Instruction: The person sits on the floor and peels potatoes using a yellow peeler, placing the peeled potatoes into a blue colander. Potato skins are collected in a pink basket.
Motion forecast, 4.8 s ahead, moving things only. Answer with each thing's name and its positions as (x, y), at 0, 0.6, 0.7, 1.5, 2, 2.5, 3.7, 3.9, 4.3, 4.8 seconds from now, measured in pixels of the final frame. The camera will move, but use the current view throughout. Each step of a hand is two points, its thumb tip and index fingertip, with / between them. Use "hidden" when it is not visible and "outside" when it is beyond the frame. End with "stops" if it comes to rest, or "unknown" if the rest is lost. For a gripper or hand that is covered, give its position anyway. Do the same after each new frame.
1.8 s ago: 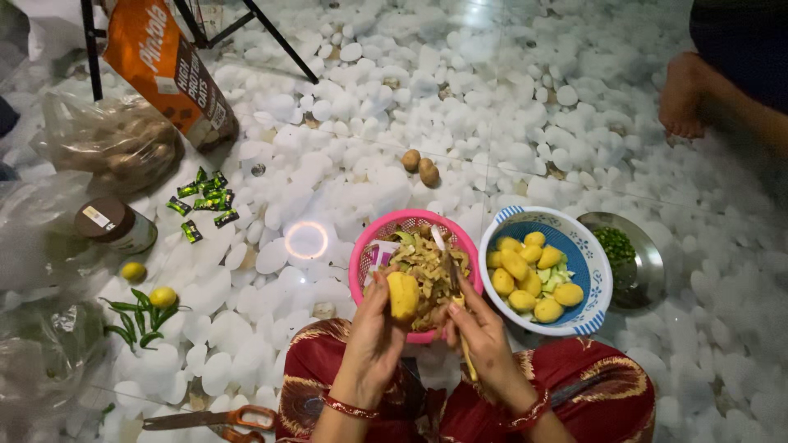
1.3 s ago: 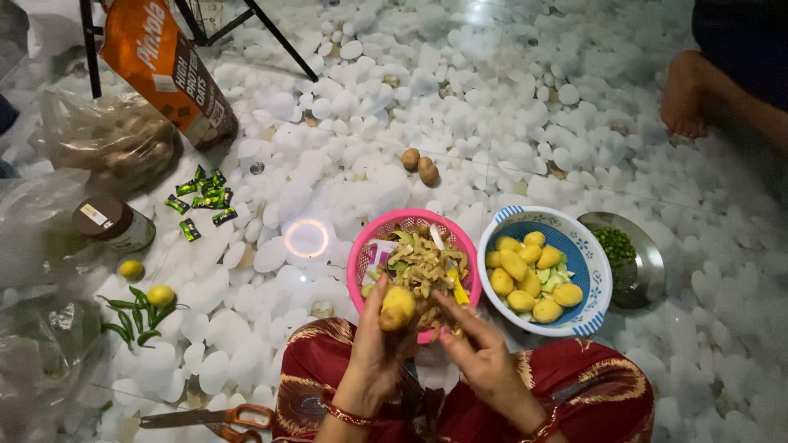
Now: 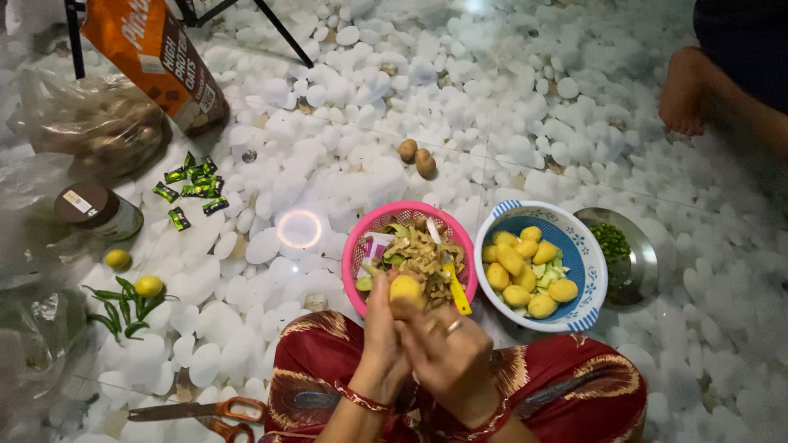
peeled potato with dark spot: (406, 293) (416, 289) (417, 288) (400, 291) (405, 289) (401, 290) (396, 288) (401, 327) (426, 383) (398, 358)
pale yellow peeler: (433, 325) (452, 305) (452, 301) (436, 302) (437, 301) (432, 300) (438, 307) (448, 306) (439, 305) (396, 289)
left hand: (379, 273)/(409, 276) (397, 276)/(420, 273) (398, 273)/(416, 271) (376, 269)/(396, 269) (373, 268)/(405, 272) (365, 277)/(396, 271) (378, 270)/(410, 281) (394, 293)/(406, 302) (448, 350)/(443, 356) (407, 317)/(412, 329)
right hand: (401, 321)/(401, 294) (422, 306)/(442, 255) (427, 302)/(442, 252) (406, 313)/(417, 266) (410, 306)/(422, 257) (404, 303)/(417, 259) (413, 315)/(410, 285) (451, 279)/(454, 245) (447, 267)/(440, 256) (430, 270)/(420, 256)

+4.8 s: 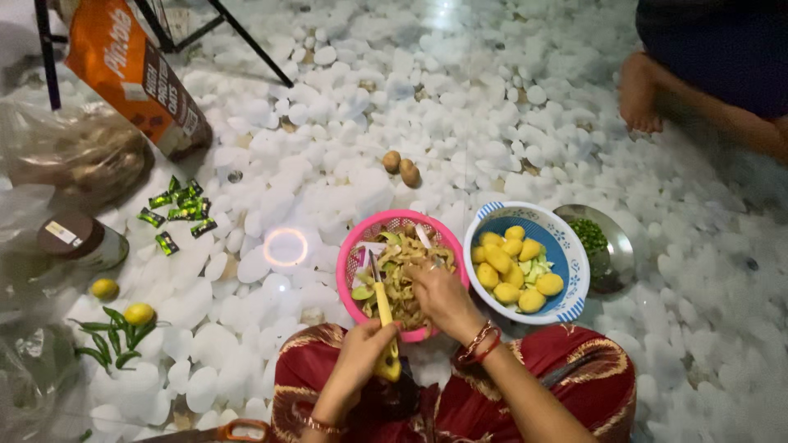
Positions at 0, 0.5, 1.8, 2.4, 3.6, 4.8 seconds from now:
peeled potato with dark spot: (388, 367) (385, 349) (360, 316) (375, 297) (373, 290) (381, 281)
pale yellow peeler: (382, 298) (375, 283) (351, 292) hidden hidden hidden
yellow-handled knife: (424, 239) (424, 239) (424, 302) (423, 256) (408, 273) (379, 289)
left hand: (394, 326)/(400, 336) (387, 303)/(392, 321) (335, 295)/(362, 296) (357, 271)/(370, 270) (328, 257)/(368, 262) (320, 257)/(379, 263)
right hand: (413, 277)/(402, 264) (409, 286)/(409, 254) (418, 297)/(428, 262) (427, 262)/(431, 263) (408, 286)/(408, 282) (386, 306)/(386, 307)

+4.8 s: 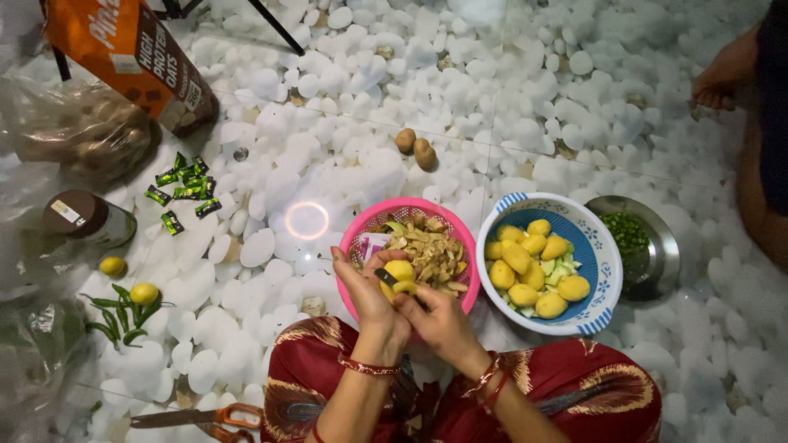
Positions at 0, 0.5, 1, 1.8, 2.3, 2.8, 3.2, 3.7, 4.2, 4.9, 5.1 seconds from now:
yellow-handled knife: (396, 283) (439, 256) (405, 279) (396, 283) (404, 292) (404, 281) (415, 278) (433, 260) (416, 271) (403, 272) (403, 268)
left hand: (333, 250)/(396, 258) (326, 254)/(385, 253) (324, 257)/(390, 258) (338, 258)/(382, 252) (372, 253)/(399, 266) (343, 252)/(395, 253) (336, 249)/(382, 243) (378, 257)/(397, 257) (373, 258)/(385, 252) (376, 264)/(385, 255) (376, 265)/(386, 254)
right hand: (402, 304)/(403, 302) (422, 281)/(444, 247) (391, 305)/(421, 285) (395, 305)/(405, 312) (400, 303)/(409, 311) (402, 293)/(418, 307) (399, 298)/(407, 276) (421, 291)/(424, 264) (397, 293)/(424, 273) (395, 300)/(411, 276) (396, 294)/(405, 276)

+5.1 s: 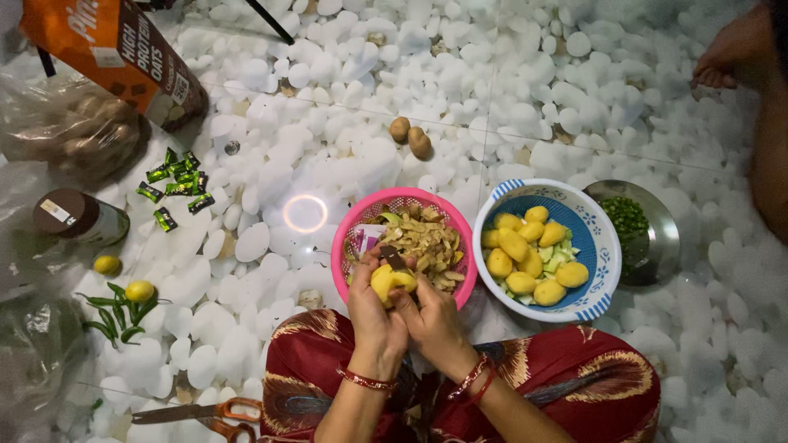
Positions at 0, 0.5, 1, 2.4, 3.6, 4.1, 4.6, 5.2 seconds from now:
peeled potato with dark spot: (392, 283) (393, 272) (386, 272) (392, 290) (382, 286) (362, 279) (368, 276) (404, 299)
yellow-handled knife: (398, 263) (394, 265) (408, 258) (391, 283) (420, 261) (409, 284) (400, 287) (416, 265)
left hand: (371, 261)/(381, 249) (359, 239)/(382, 237) (369, 250)/(377, 236) (379, 257)/(379, 249) (355, 254)/(373, 254) (332, 250)/(350, 246) (345, 245)/(360, 244) (393, 260)/(404, 258)
right hand: (391, 290)/(401, 271) (399, 286)/(403, 313) (407, 279)/(405, 279) (381, 312)/(404, 283) (406, 283)/(421, 275) (418, 286)/(429, 296) (410, 293)/(410, 293) (403, 280)/(425, 261)

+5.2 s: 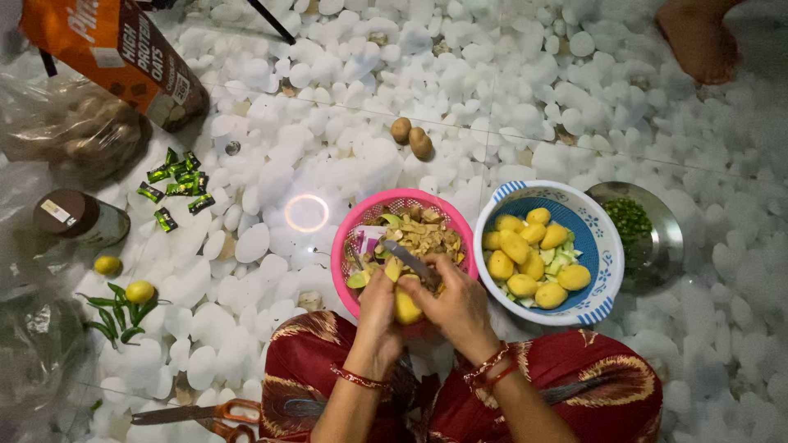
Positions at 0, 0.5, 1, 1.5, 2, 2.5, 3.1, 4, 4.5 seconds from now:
peeled potato with dark spot: (405, 299) (407, 285) (510, 258) (508, 267) stops
pale yellow peeler: (387, 308) (387, 308) (387, 308) (387, 308) (381, 282) (410, 250) (425, 236) (466, 225) (479, 231)
yellow-handled knife: (416, 266) (434, 253) (498, 228) (450, 237) (436, 237) stops
left hand: (393, 260)/(404, 259) (386, 248)/(408, 244) (474, 256)/(494, 254) (375, 244)/(366, 224) (360, 252)/(348, 218) (366, 200)/(363, 189) (389, 224)/(388, 227) (410, 187)/(398, 165) (424, 159)/(413, 146)
right hand: (403, 280)/(425, 262) (425, 260)/(429, 253) (492, 244)/(493, 241) (452, 266)/(451, 240) (379, 305)/(382, 279) (420, 273)/(413, 253) (424, 257)/(433, 244) (461, 243)/(442, 247) (478, 241)/(458, 248)

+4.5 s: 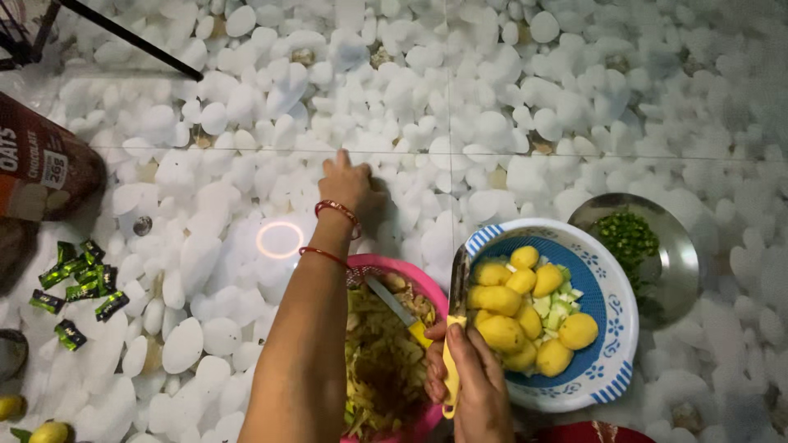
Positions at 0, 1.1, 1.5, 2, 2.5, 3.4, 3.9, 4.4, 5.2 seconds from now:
pale yellow peeler: (454, 332) (452, 379) outside outside outside outside outside outside outside
larger brown potato: (373, 197) (339, 319) (298, 418) outside outside outside (350, 437) (354, 432) (340, 439)
smaller brown potato: (348, 182) (332, 306) (327, 354) stops
left hand: (381, 196)/(366, 180) (339, 293)/(320, 303) (248, 393)/(303, 377) (274, 432)/(335, 432) (283, 422)/(336, 395) (314, 430)/(358, 393) (306, 418)/(362, 388) (310, 413)/(357, 382) (311, 410)/(358, 378)
right hand: (457, 331)/(433, 338) (428, 359)/(423, 350) (410, 404)/(411, 335) outside/(360, 425) outside/(331, 439) outside outside outside outside

